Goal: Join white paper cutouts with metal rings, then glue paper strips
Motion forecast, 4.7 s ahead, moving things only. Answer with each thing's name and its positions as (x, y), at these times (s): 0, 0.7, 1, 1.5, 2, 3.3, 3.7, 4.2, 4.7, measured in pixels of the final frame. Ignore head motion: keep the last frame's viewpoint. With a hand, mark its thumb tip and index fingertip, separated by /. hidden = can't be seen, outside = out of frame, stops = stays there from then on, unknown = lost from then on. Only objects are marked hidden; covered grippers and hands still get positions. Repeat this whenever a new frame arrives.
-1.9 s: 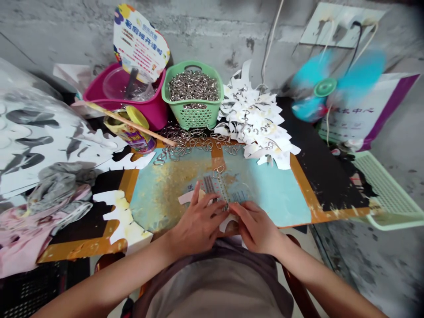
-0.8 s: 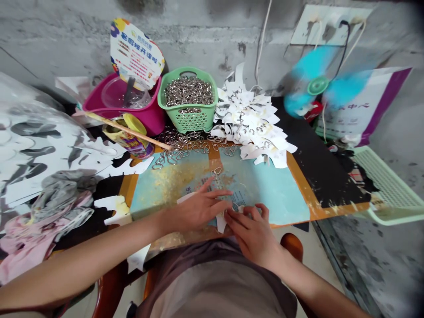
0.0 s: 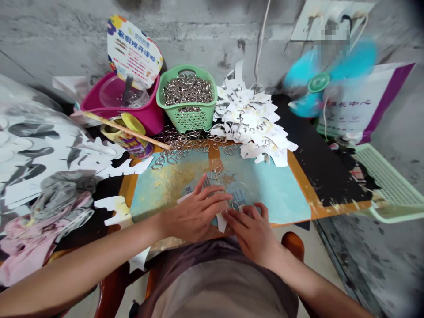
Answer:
white notched paper cutout with rings: (222, 221) (221, 221) (221, 219) (222, 220) (223, 222) (223, 217) (215, 213) (226, 230) (216, 219)
left hand: (215, 217)/(227, 209) (216, 211)/(221, 211) (213, 211)/(221, 211) (212, 226)/(222, 220) (211, 228)/(221, 218) (191, 239)/(196, 239) (231, 207)/(224, 221) (229, 222)/(225, 234) (228, 220)/(223, 240)
right hand: (237, 229)/(223, 215) (230, 223)/(219, 205) (231, 222)/(222, 204) (230, 228)/(227, 224) (230, 214)/(229, 211) (240, 204)/(237, 215) (246, 204)/(250, 224) (246, 226)/(241, 238) (277, 212)/(239, 220)

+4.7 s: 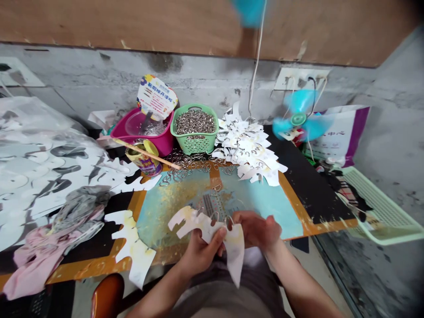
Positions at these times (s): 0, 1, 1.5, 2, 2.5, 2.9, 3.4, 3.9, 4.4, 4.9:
white notched paper cutout with rings: (216, 231) (220, 230) (226, 242) (225, 235) (215, 232) (210, 228) (205, 224) (206, 232) (207, 233) (236, 238)
small metal ring: (216, 190) (216, 190) (216, 190) (216, 190) (214, 189) (214, 191) (197, 202) (198, 205) (202, 208) (234, 219)
right hand: (265, 220)/(236, 231) (237, 222)/(243, 236) (227, 234)/(238, 239) (239, 236)/(241, 232) (221, 188)/(217, 187) (219, 192)/(214, 191) (198, 204)/(202, 202) (201, 205)/(202, 205) (205, 209)/(203, 209) (237, 217)/(238, 224)

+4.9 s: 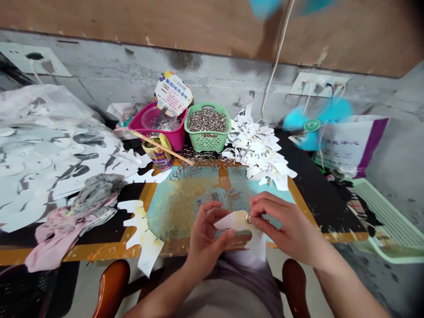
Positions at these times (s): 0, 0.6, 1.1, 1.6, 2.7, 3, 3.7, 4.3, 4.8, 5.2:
white notched paper cutout with rings: (248, 237) (242, 226) (244, 226) (244, 226) (244, 222) stops
small metal ring: (248, 218) (228, 217) (231, 217) (231, 219) (232, 217) hidden hidden hidden hidden hidden
left hand: (232, 231)/(223, 210) (226, 224)/(232, 214) (229, 224)/(232, 228) (229, 224)/(233, 226) (230, 220)/(231, 220) (231, 225)/(233, 225) (231, 231)/(239, 221) (225, 228)/(231, 229) (225, 236)/(229, 231) (222, 237)/(232, 227)
right hand: (250, 216)/(251, 223) (234, 223)/(231, 228) (243, 227)/(232, 223) (243, 226)/(235, 227) (243, 235)/(234, 214) (244, 236)/(234, 220) (242, 242)/(231, 229) (236, 233)/(229, 228) (237, 236)/(230, 230) (237, 237)/(231, 233)

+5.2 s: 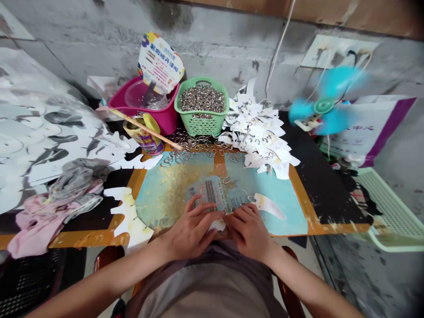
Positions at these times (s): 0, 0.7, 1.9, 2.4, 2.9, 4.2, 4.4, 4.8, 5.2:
white notched paper cutout with rings: (237, 212) (238, 212) (237, 212) (237, 214) (237, 213) (237, 215) (235, 224) (229, 246) (231, 244)
small metal ring: hidden hidden hidden hidden hidden (223, 216) (224, 217) (227, 228) (227, 224)
left hand: (214, 227)/(224, 217) (225, 222)/(221, 217) (213, 223)/(220, 217) (217, 221)/(222, 219) (220, 221)/(223, 220) (210, 227)/(216, 216) (222, 220)/(215, 227) (218, 225)/(208, 243) (216, 216)/(211, 237)
right hand: (230, 227)/(224, 222) (229, 223)/(225, 221) (228, 226)/(222, 214) (228, 230)/(221, 220) (234, 223)/(229, 216) (229, 218)/(230, 220) (230, 221)/(232, 223) (237, 236)/(240, 244) (227, 236)/(236, 241)

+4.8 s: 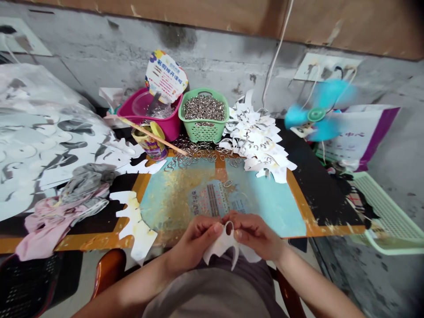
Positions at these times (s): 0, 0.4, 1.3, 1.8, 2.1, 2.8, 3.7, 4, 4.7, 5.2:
white notched paper cutout with rings: (231, 245) (233, 243) (238, 243) (235, 245) (234, 243) (230, 240) (218, 239) (218, 243) (220, 246) (215, 254)
small metal ring: (229, 228) (229, 224) (233, 223) (235, 223) (230, 217) (227, 216) (209, 223) (210, 229) (213, 226) (215, 237)
left hand: (221, 225)/(212, 243) (218, 216)/(214, 238) (228, 234)/(218, 250) (225, 234)/(217, 251) (219, 231)/(221, 242) (219, 230)/(223, 226) (207, 222)/(202, 238) (205, 230)/(201, 241) (214, 229)/(200, 246) (214, 248)/(206, 260)
right hand: (239, 234)/(241, 243) (230, 235)/(238, 241) (228, 226)/(228, 229) (229, 223)/(229, 229) (230, 219)/(229, 227) (229, 221)/(231, 228) (217, 226)/(222, 228) (215, 233)/(218, 238) (229, 235)/(225, 243) (221, 248)/(227, 258)

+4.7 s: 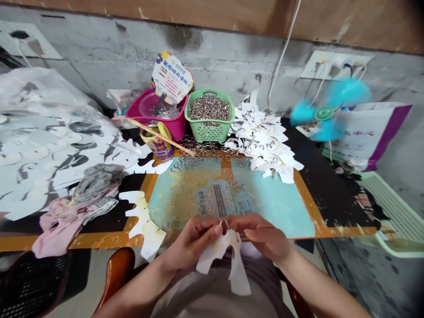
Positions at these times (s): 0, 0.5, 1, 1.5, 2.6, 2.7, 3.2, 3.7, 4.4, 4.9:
white notched paper cutout with rings: (231, 246) (227, 254) (232, 220) (237, 217) stops
small metal ring: (224, 226) (226, 238) (218, 213) (223, 212) hidden hidden hidden hidden hidden hidden
left hand: (225, 229)/(211, 246) (226, 249)/(217, 260) (223, 220)/(216, 212) (224, 226)/(223, 225) (222, 221)/(236, 215) (220, 225)/(235, 213) (225, 216)/(234, 211) (232, 211)/(238, 205) (217, 217)/(231, 216) (216, 229)/(231, 215)
right hand: (241, 236)/(236, 244) (234, 249)/(239, 259) (238, 222)/(231, 201) (252, 218)/(243, 202) (240, 221)/(232, 219) (239, 224)/(230, 219) (241, 221)/(233, 218) (232, 220)/(235, 223) (235, 226)/(228, 220) (238, 224)/(232, 218)

